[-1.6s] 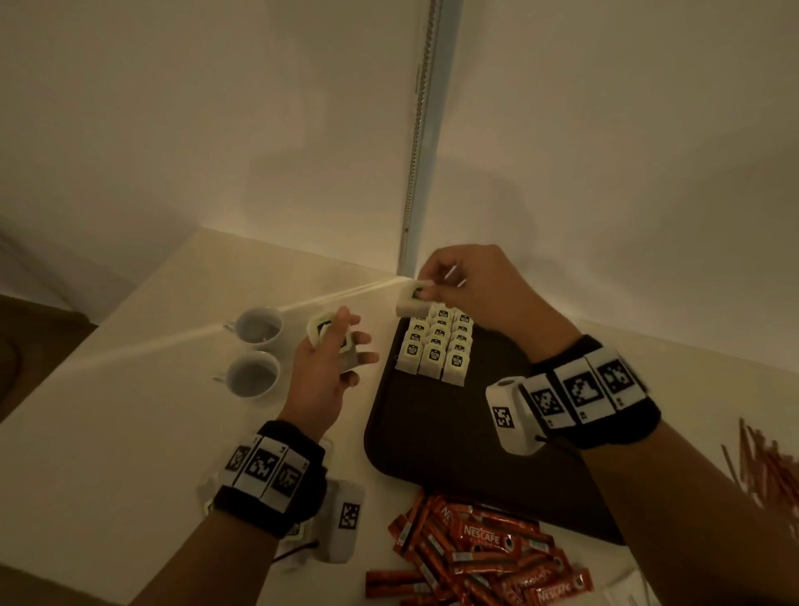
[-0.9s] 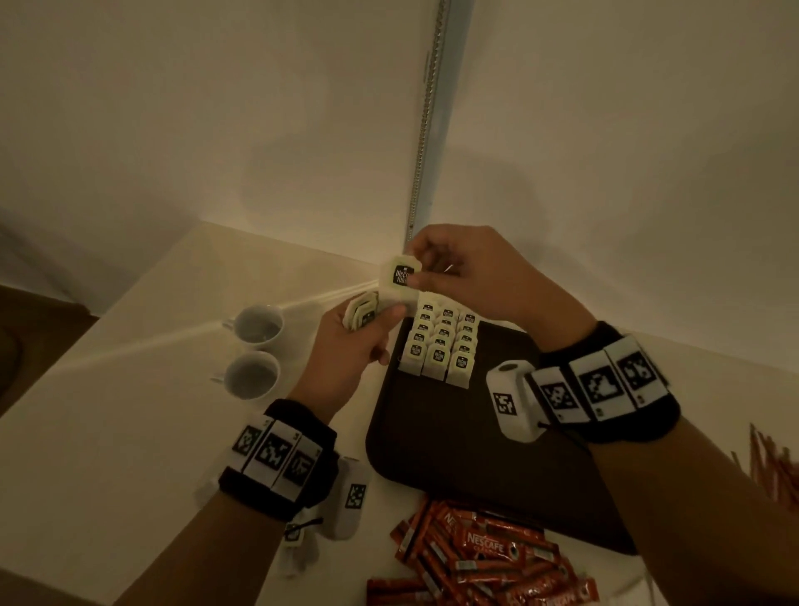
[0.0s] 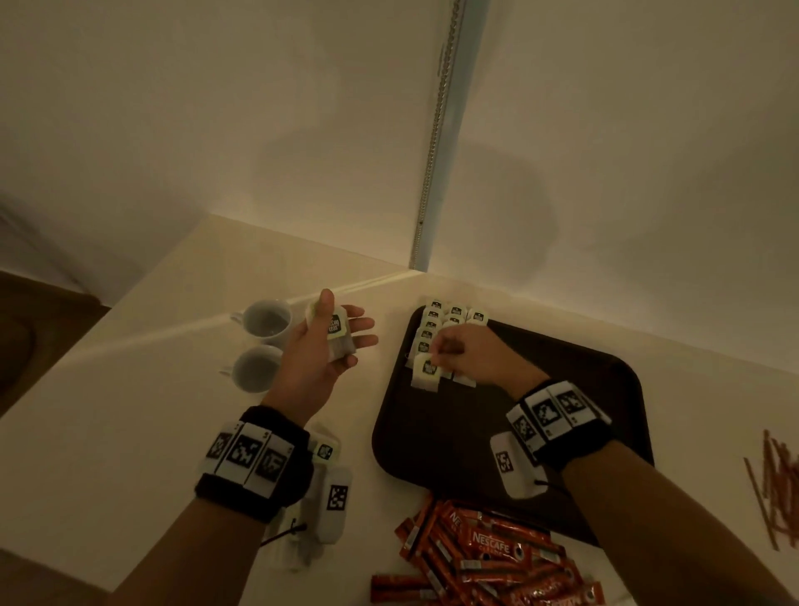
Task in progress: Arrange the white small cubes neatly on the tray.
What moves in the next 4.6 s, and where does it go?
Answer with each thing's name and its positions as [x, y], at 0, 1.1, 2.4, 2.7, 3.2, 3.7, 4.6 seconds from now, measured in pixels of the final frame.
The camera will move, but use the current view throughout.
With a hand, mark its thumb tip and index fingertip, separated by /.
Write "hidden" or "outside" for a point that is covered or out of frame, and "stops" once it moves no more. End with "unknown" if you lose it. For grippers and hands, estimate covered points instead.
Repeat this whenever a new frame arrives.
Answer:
white tea bag with dark label: [336, 327] [364, 315] [401, 279] [407, 276] [421, 280] [422, 283] [444, 294]
white tea bag with dark label: hidden hidden [366, 306] [376, 308] [390, 310] [388, 306] [397, 320]
left hand: [326, 289]/[361, 310] [324, 283]/[389, 304] [420, 306]/[415, 289] [426, 304]/[422, 289] [426, 299]/[437, 296] [429, 312]/[426, 300] [428, 310]/[436, 307]
right hand: [434, 359]/[432, 356] [355, 330]/[359, 296] [390, 250]/[393, 251] [389, 246]/[397, 243] [402, 247]/[412, 248] [407, 253]/[416, 254] [439, 268]/[446, 268]

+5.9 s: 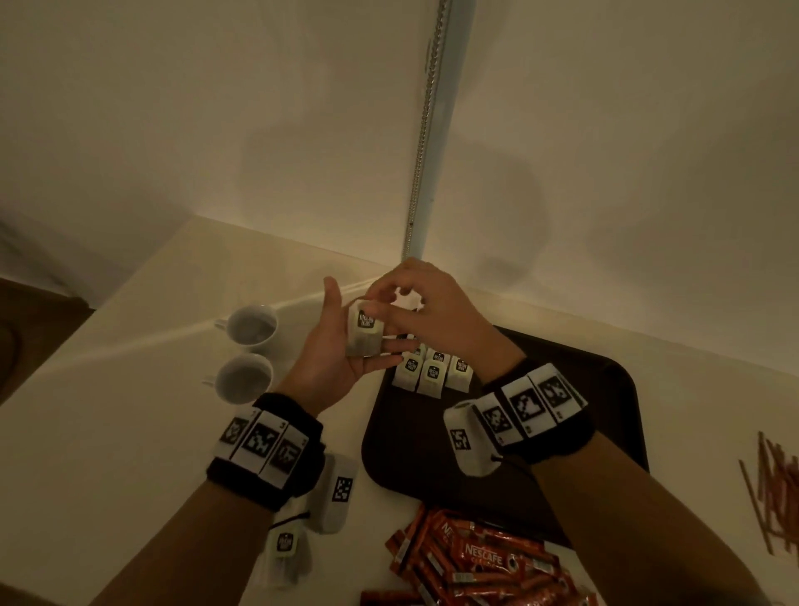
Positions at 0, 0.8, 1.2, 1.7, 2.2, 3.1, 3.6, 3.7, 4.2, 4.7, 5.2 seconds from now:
white tea bag with dark label: [365, 327] [417, 318] [423, 306] [462, 358] [457, 388] stops
white tea bag with dark label: hidden hidden hidden hidden [279, 556] [279, 556] [279, 556] [279, 556] [279, 556] [283, 550] [285, 536]
white tea bag with dark label: hidden hidden hidden [311, 462] [311, 462] [275, 468] [280, 462] [246, 486] [235, 508] [189, 489] [204, 466]
left hand: [330, 276]/[400, 292] [452, 338]/[461, 328] [441, 322]/[449, 299] [349, 392]/[359, 378] [208, 505]/[226, 496] [179, 585]/[204, 573] [195, 503]/[227, 502] [197, 463]/[267, 473] [240, 450]/[292, 448] [205, 459]/[237, 416] [229, 429]/[228, 401]
right hand: [370, 304]/[369, 299] [401, 282]/[401, 279] [412, 281]/[411, 275] [462, 343]/[460, 341] [465, 378]/[467, 374] [268, 478]/[280, 439] [278, 476]/[280, 452] [268, 494]/[261, 461] [254, 466]/[244, 412] [288, 546]/[287, 512] [286, 535]/[285, 509]

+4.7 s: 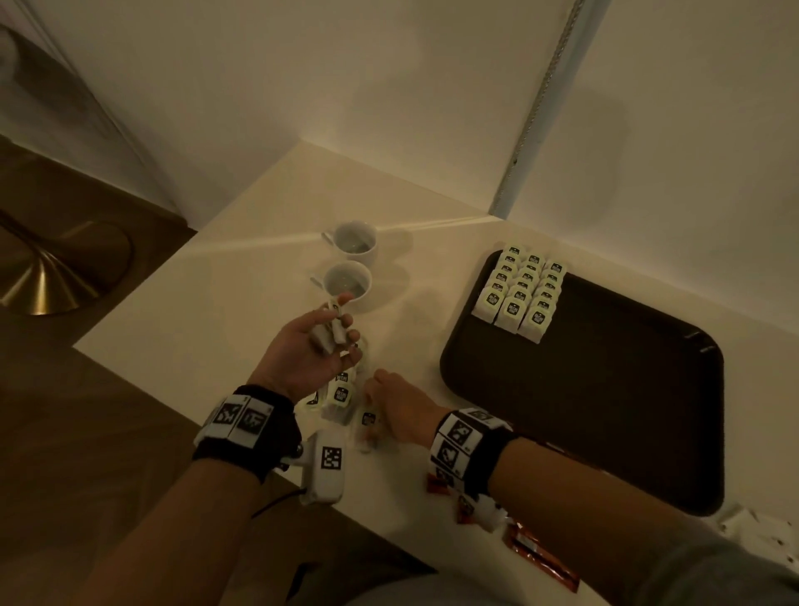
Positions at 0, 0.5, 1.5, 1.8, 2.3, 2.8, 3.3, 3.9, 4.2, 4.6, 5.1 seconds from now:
white tea bag with dark label: hidden hidden [389, 386] [393, 373] [508, 203] [543, 205] [544, 200] [552, 189] [556, 212] [486, 328] [483, 316]
white tea bag with dark label: [367, 425] [372, 413] [357, 283] [357, 279] [438, 234] [504, 243] [516, 230] [494, 218] [476, 226] [443, 231] [432, 236]
left hand: [340, 314]/[354, 297] [355, 300]/[348, 284] [377, 272]/[379, 267] [380, 275]/[382, 270] [475, 245]/[470, 245] [541, 245]/[537, 237] [557, 234]/[563, 223] [525, 224]/[531, 200] [501, 216]/[499, 204] [421, 193]/[459, 202] [406, 196]/[452, 216]
right hand: [372, 423]/[371, 398] [373, 412]/[371, 394] [385, 400]/[396, 371] [387, 392]/[389, 358] [488, 232]/[499, 187] [536, 180]/[535, 163] [532, 171]/[529, 167] [565, 170]/[563, 162] [568, 195]/[569, 186] [499, 315]/[496, 311] [496, 305]/[497, 304]

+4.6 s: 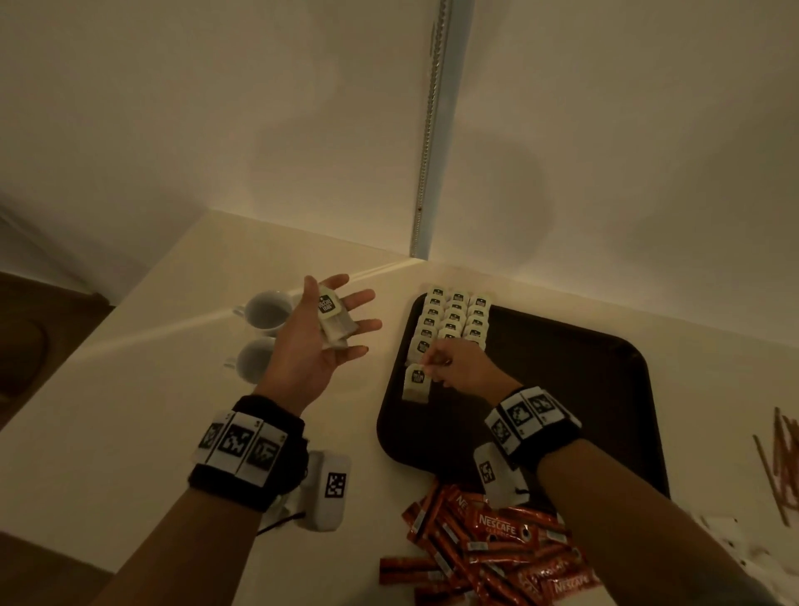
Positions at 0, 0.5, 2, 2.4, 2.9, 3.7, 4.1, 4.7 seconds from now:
white tea bag with dark label: [417, 382] [416, 365] stops
white tea bag with dark label: [332, 314] [326, 318] [385, 268] [390, 264] [405, 273] [440, 374] stops
white tea bag with dark label: hidden hidden [358, 300] [362, 291] [371, 303] [340, 325] [356, 327] [392, 280]
left hand: [308, 274]/[351, 274] [294, 277]/[350, 286] [403, 292]/[400, 283] [398, 272]/[395, 257] [418, 290]/[415, 284] [309, 281]/[368, 289] [311, 277]/[384, 291] [418, 302]/[420, 286]
right hand: [426, 367]/[424, 363] [427, 353]/[428, 351] [377, 235]/[375, 236] [382, 230]/[382, 234] [405, 239]/[404, 243] [450, 358]/[450, 359] [415, 299]/[415, 296] [389, 243]/[386, 249]

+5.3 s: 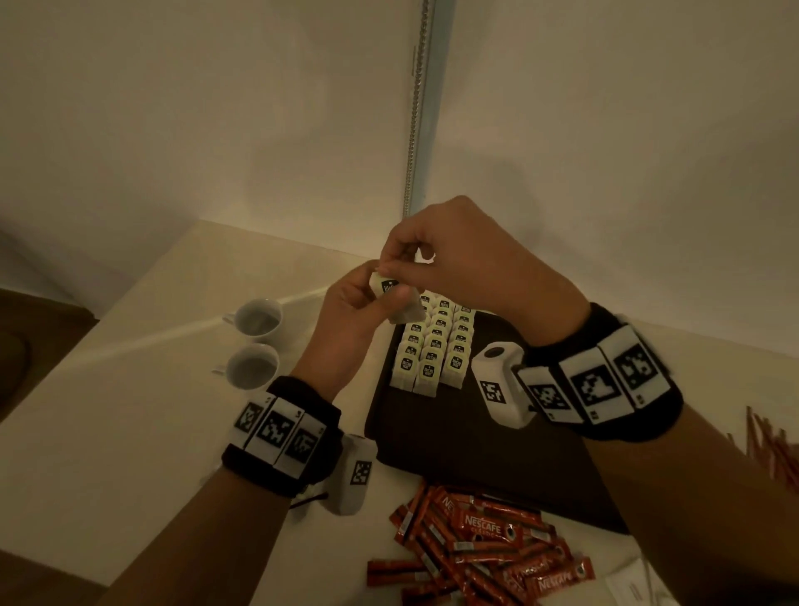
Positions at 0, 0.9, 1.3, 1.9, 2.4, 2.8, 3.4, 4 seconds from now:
white tea bag with dark label: [396, 295] [410, 284] [452, 365] [451, 383] stops
white tea bag with dark label: hidden hidden [296, 493] [296, 493] [296, 493] [295, 491] [303, 496] [313, 423]
white tea bag with dark label: hidden hidden hidden [257, 501] [257, 501] [257, 501] [259, 480] [243, 401]
white tea bag with dark label: hidden hidden hidden [259, 476] [259, 476] [259, 476] [259, 466] [238, 389]
left hand: [414, 287]/[416, 273] [416, 310]/[423, 293] [354, 395]/[359, 383] [227, 518]/[243, 509] [220, 530]/[234, 522] [244, 520]/[227, 504] [263, 479]/[244, 465] [260, 391]/[260, 383]
right hand: [379, 260]/[379, 263] [409, 250]/[407, 252] [452, 341]/[449, 344] [460, 364]/[458, 366] [356, 420]/[356, 418] [292, 499]/[298, 469] [307, 491]/[308, 464] [316, 425]/[316, 408]

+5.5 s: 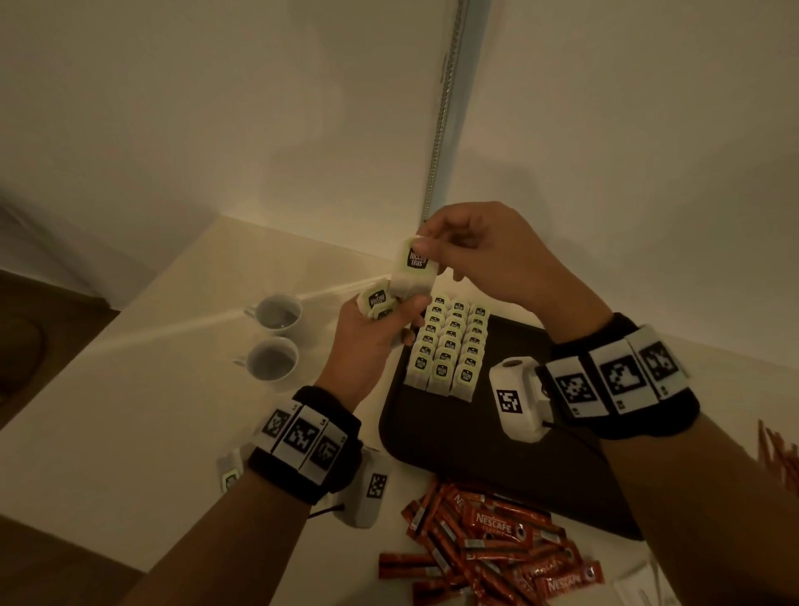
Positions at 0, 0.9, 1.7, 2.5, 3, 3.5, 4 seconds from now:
white tea bag with dark label: [415, 266] [418, 403] [415, 381] stops
white tea bag with dark label: [383, 314] [343, 336] [360, 347] [387, 308] [409, 272] [409, 268] [420, 263]
white tea bag with dark label: [375, 299] [333, 310] [358, 320] [358, 304] [380, 304] stops
left hand: [425, 300]/[420, 289] [308, 287]/[367, 305] [324, 292]/[385, 317] [375, 290]/[400, 291] [415, 285]/[420, 282] [423, 286]/[424, 274] [416, 288]/[423, 280]
right hand: [412, 242]/[413, 243] [423, 391]/[423, 384] [384, 317]/[386, 305] [387, 290]/[392, 285] [384, 245]/[385, 235] [401, 242]/[406, 239] [416, 237]/[420, 235]

